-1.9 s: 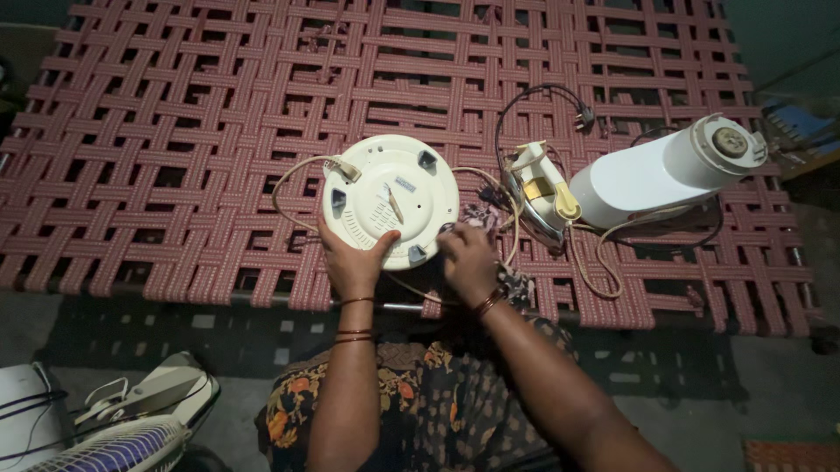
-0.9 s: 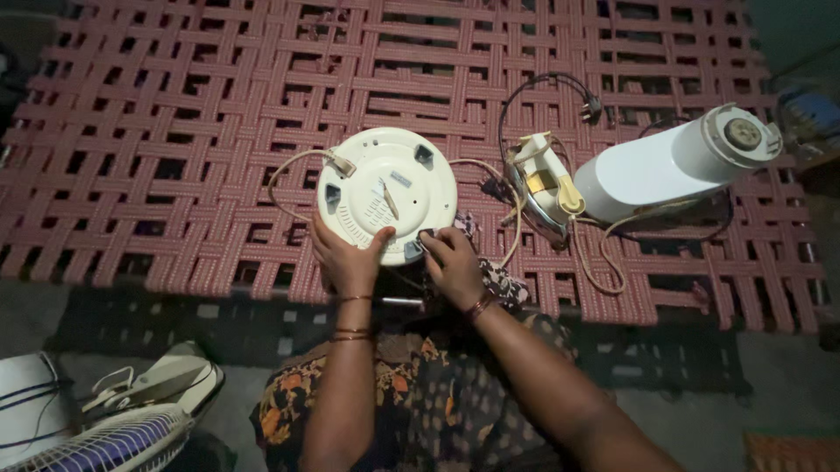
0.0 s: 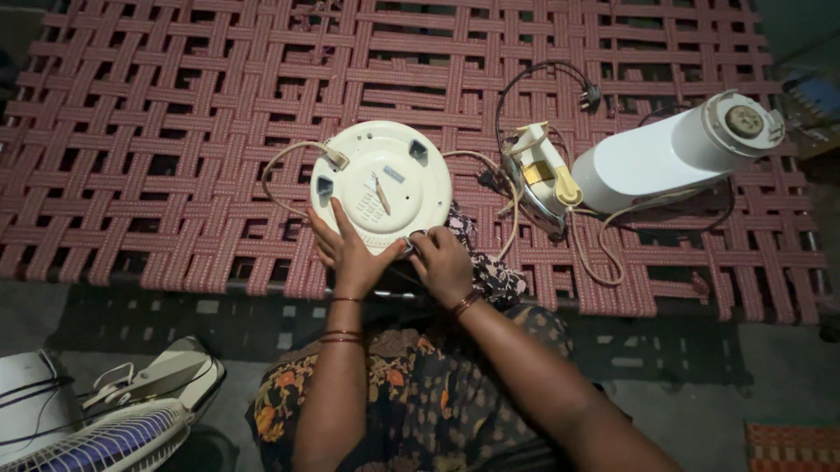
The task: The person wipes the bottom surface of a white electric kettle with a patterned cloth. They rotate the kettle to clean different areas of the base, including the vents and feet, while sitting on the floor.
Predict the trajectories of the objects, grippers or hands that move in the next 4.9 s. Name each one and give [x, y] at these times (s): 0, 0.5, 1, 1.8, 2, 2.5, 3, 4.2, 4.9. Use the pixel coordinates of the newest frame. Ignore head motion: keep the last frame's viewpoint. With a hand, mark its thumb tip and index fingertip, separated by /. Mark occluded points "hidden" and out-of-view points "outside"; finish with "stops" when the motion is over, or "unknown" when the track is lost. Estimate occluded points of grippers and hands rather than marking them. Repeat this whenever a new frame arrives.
dark floral patterned cloth: [479, 258] [479, 264] [482, 266] [477, 265] [468, 257] [457, 253] [476, 259] stops
right hand: [412, 258]/[413, 239] [430, 250]/[433, 242] [424, 260]/[425, 245] [417, 259]/[415, 239] [449, 238]/[449, 225] [481, 227]/[473, 215] [420, 251]/[415, 233] [439, 240]/[432, 220] [427, 246]/[432, 224]

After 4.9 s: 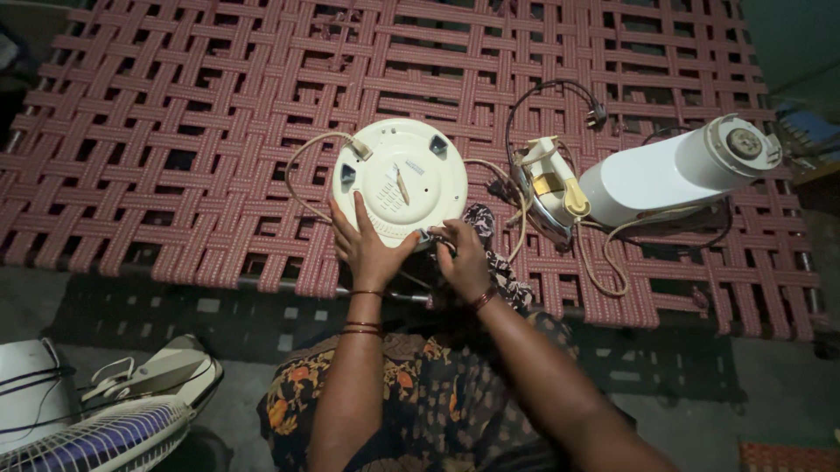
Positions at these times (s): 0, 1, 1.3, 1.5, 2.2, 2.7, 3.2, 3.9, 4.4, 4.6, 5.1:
dark floral patterned cloth: [488, 256] [486, 255] [482, 260] [483, 261] [460, 259] [461, 253] [480, 244] [487, 261] [484, 262] [483, 265] [463, 257]
right hand: [442, 245]/[449, 223] [436, 250]/[438, 234] [430, 252]/[433, 238] [428, 258]/[430, 250] [460, 228]/[467, 212] [451, 273]/[473, 244] [488, 228]/[491, 225] [432, 259]/[435, 252] [424, 258]/[427, 235] [424, 254]/[434, 245] [443, 252]/[448, 247]

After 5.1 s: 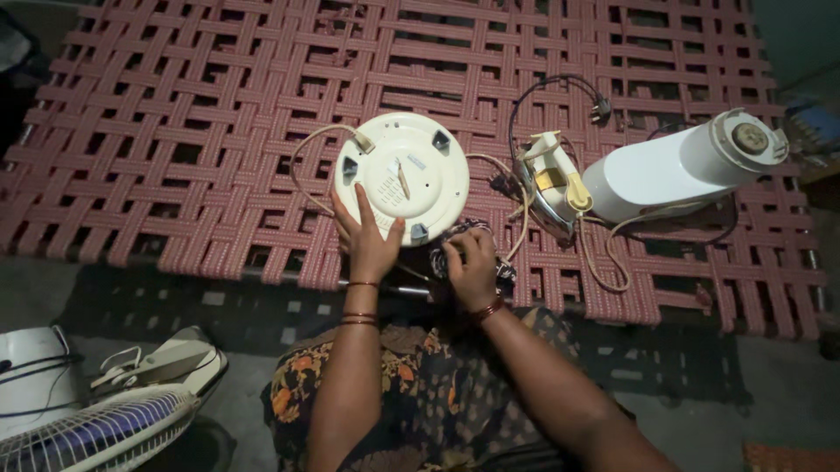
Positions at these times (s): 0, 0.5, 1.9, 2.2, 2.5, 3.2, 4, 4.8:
dark floral patterned cloth: [465, 252] [479, 255] [481, 249] [481, 249] [459, 256] stops
left hand: [404, 223]/[357, 184] [400, 223]/[359, 183] [412, 213]/[410, 203] [410, 213]/[409, 203] [394, 210]/[398, 211] [414, 225]/[415, 206] stops
right hand: [444, 246]/[449, 242] [440, 251]/[434, 234] [424, 231]/[424, 218] [426, 233]/[420, 218] [451, 221]/[445, 202] [456, 217]/[449, 202] [448, 234]/[432, 209] [456, 221]/[449, 191]

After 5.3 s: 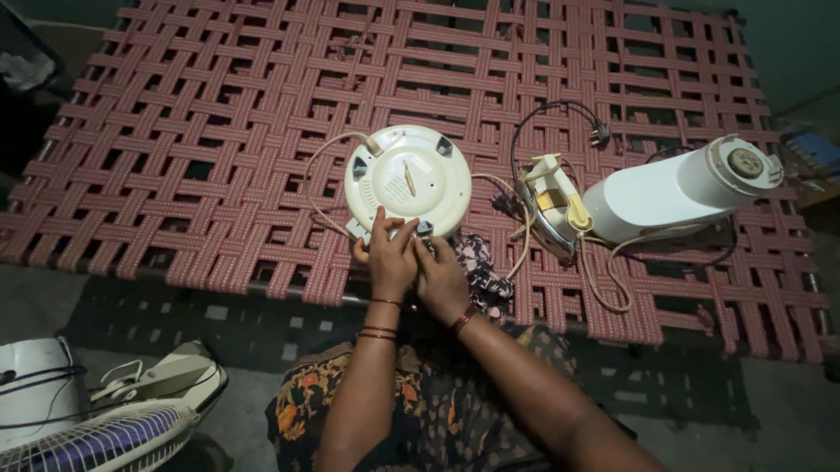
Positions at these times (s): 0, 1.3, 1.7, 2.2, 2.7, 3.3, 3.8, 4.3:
dark floral patterned cloth: [478, 270] [465, 261] [461, 261] [475, 263] [461, 271] [467, 264] [469, 262] [476, 266]
right hand: [422, 265]/[416, 240] [419, 234]/[432, 222] [444, 230]/[445, 211] [422, 257]/[416, 241] [456, 240]/[444, 225] [437, 253]/[434, 226] [490, 223]/[495, 209] [437, 246]/[434, 227]

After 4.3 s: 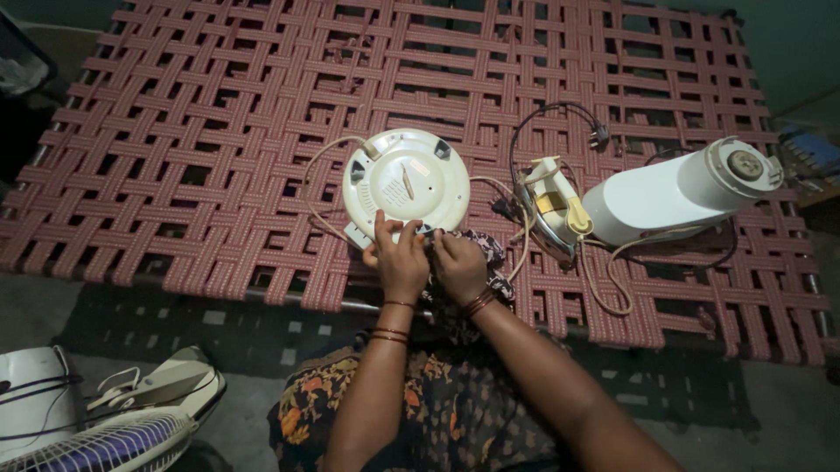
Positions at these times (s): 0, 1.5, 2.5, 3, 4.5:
dark floral patterned cloth: [475, 267] [479, 265] [465, 248] [468, 249] [440, 260]
left hand: [420, 237]/[420, 224] [418, 235]/[421, 221] [421, 242]/[418, 224] [420, 241]/[418, 223] [383, 238]/[356, 213]
right hand: [437, 248]/[434, 229] [433, 249]/[430, 238] [444, 248]/[434, 210] [445, 261]/[438, 219] [441, 258]/[432, 229]

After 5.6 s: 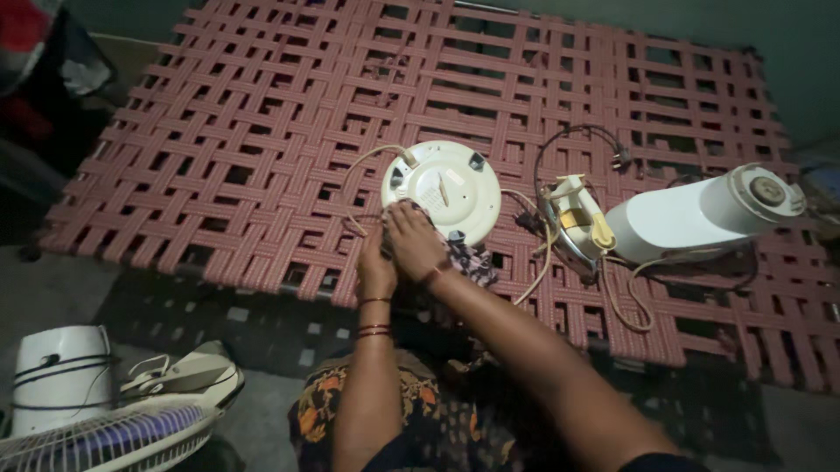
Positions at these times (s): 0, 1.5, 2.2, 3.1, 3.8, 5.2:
dark floral patterned cloth: [454, 252] [490, 254] [495, 258] [498, 247] [483, 235] [469, 259]
left hand: [388, 244]/[381, 219] [410, 247]/[385, 218] [410, 247]/[384, 218] [434, 244]/[375, 216] [434, 244]/[371, 217] [441, 263]/[372, 215]
right hand: [395, 239]/[391, 214] [480, 243]/[485, 222] [467, 248]/[471, 247] [492, 195]/[487, 179] [472, 184]/[484, 164] [480, 253]/[479, 229]

